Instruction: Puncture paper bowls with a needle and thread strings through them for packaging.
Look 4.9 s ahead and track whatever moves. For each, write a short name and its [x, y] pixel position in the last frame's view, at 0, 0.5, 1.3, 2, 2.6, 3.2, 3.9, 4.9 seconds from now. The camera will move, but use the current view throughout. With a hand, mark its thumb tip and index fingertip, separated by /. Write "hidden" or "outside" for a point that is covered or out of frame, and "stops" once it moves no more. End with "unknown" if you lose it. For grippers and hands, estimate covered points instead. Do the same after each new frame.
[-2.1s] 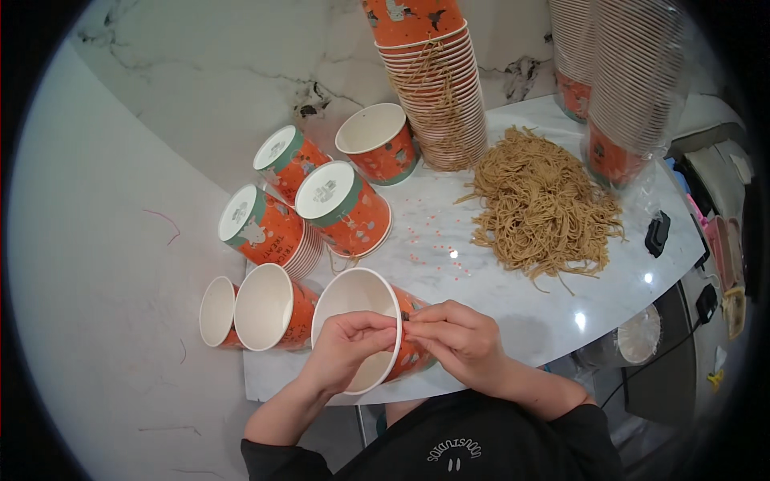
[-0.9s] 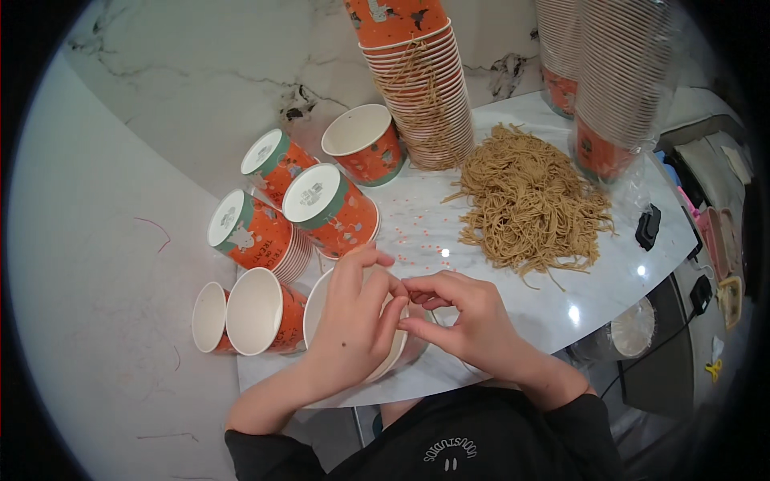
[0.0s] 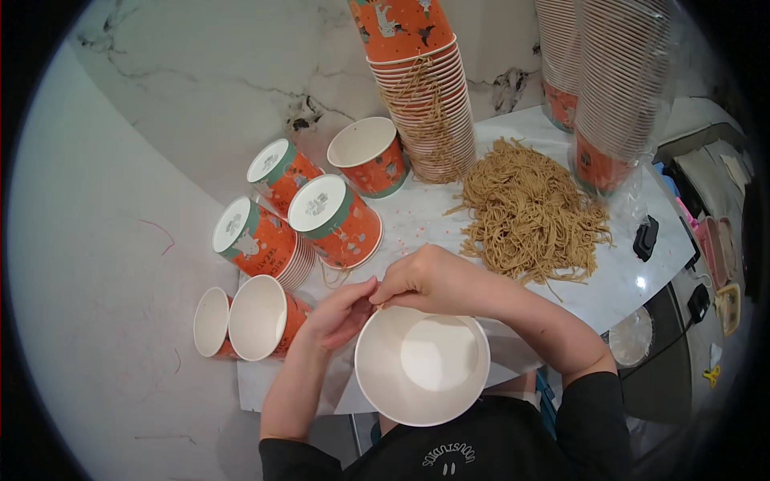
orange paper bowl with white interior: [422, 361] [429, 359] [424, 348] [425, 347] [422, 343] [423, 345] stops
piece of tan twine: [378, 305] [367, 284] [373, 267] [386, 278] [364, 287] [384, 283] [388, 283] [377, 283]
left hand: [369, 276]/[390, 286] [361, 285]/[375, 268] [366, 284]/[376, 257] [382, 274]/[376, 266] [358, 275]/[373, 252] [378, 274]/[392, 272] [385, 274]/[386, 276] [380, 292]/[384, 284]
right hand: [392, 309]/[378, 301] [397, 307]/[384, 300] [391, 286]/[395, 261] [396, 284]/[402, 266] [376, 290]/[404, 279] [399, 291]/[403, 284] [400, 287]/[396, 273] [400, 297]/[391, 288]

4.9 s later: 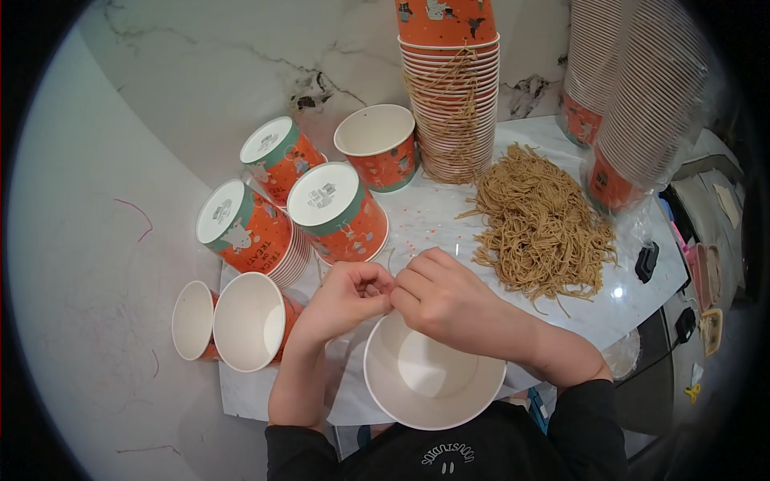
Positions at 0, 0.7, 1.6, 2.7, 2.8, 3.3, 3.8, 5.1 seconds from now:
orange paper bowl with white interior: [434, 363] [433, 366] [433, 359] [425, 342] [423, 341] [424, 343] [424, 350] [423, 351]
piece of tan twine: [392, 292] [399, 297] [402, 293] [403, 276] [402, 274] [399, 268] [400, 277] [394, 283]
left hand: [391, 301]/[396, 292] [397, 288]/[399, 292] [393, 287]/[398, 280] [399, 272]/[394, 263] [398, 271]/[393, 265] [397, 269]/[390, 262] [395, 290]/[391, 278] [389, 279]/[387, 279]
right hand: [419, 311]/[411, 301] [417, 305]/[414, 291] [420, 283]/[415, 274] [405, 263]/[406, 263] [404, 263]/[406, 263] [407, 273]/[408, 268] [402, 274]/[402, 277] [402, 289]/[409, 281]

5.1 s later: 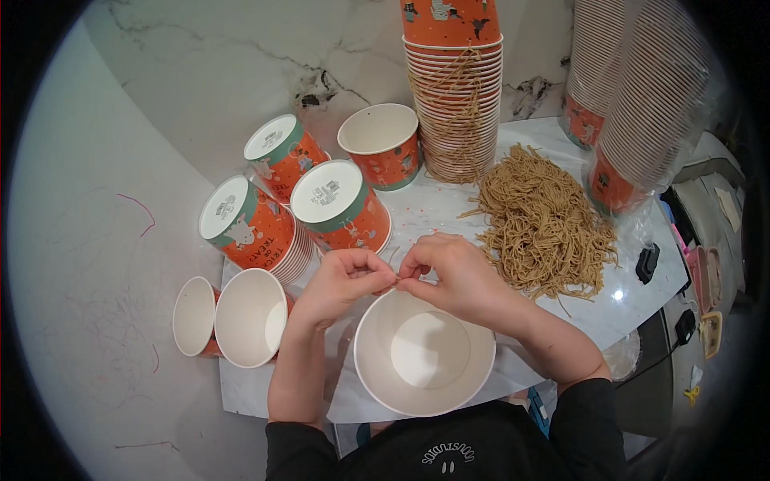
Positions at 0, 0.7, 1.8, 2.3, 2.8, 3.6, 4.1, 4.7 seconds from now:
left hand: [392, 277]/[390, 276] [379, 268]/[378, 265] [396, 276]/[400, 273] [397, 277]/[401, 276] [397, 271]/[394, 263] [394, 281]/[396, 278] stops
right hand: [405, 286]/[412, 278] [406, 285]/[409, 279] [411, 252]/[408, 250] [409, 278]/[407, 270] [414, 280]/[416, 274] [412, 283]/[412, 275] [417, 274]/[419, 268] [415, 277]/[415, 269]

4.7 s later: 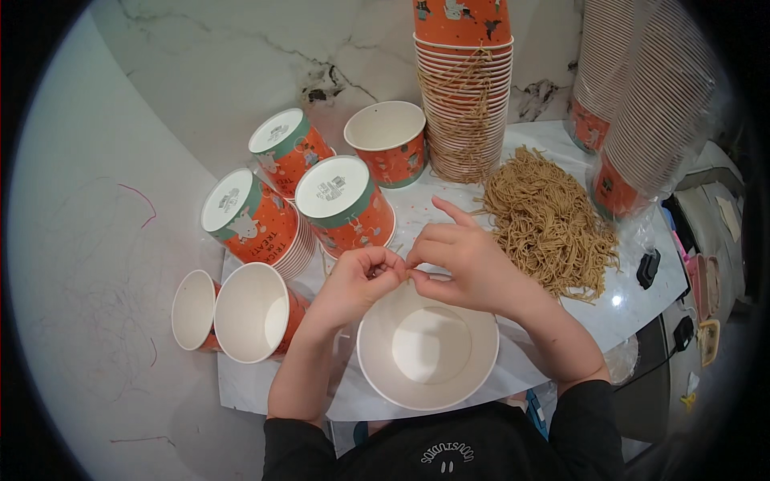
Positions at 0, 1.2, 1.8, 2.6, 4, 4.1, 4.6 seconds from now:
orange paper bowl with white interior: [428, 343] [423, 347] [424, 346] [434, 338] [446, 342] stops
piece of tan twine: [408, 275] [415, 275] [414, 273] [409, 273] [422, 266] [421, 267] [428, 274]
left hand: [402, 272]/[405, 275] [405, 280]/[399, 272] [408, 273]/[406, 256] [403, 263]/[401, 264] [424, 283]/[420, 269] [427, 282]/[422, 275] [419, 272]/[426, 272]
right hand: [420, 275]/[420, 267] [424, 269]/[426, 266] [425, 268]/[425, 266] [425, 259]/[423, 269] [417, 250]/[407, 247] [418, 250]/[410, 245] [462, 215]/[463, 206]

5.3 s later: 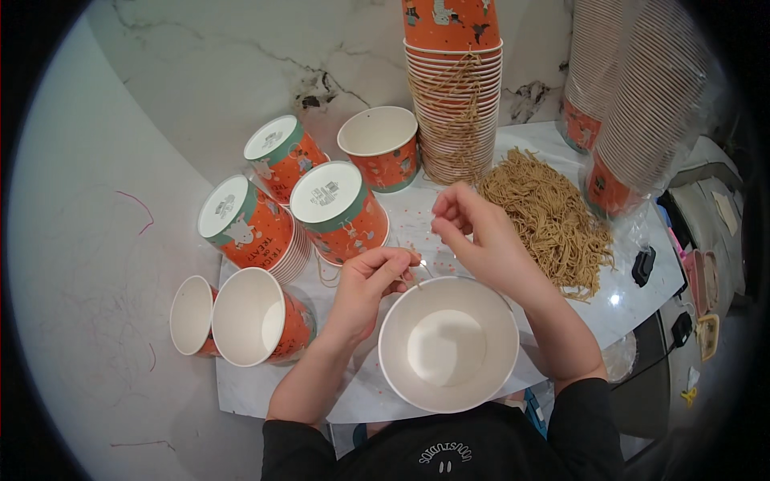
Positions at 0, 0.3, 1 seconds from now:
piece of tan twine: [415, 278] [411, 257] [404, 278]
left hand: [402, 257]/[415, 260] [405, 258]/[412, 248] [383, 247]/[385, 254]
right hand: [434, 229]/[435, 221] [413, 277]/[423, 256] [412, 273]/[408, 263]

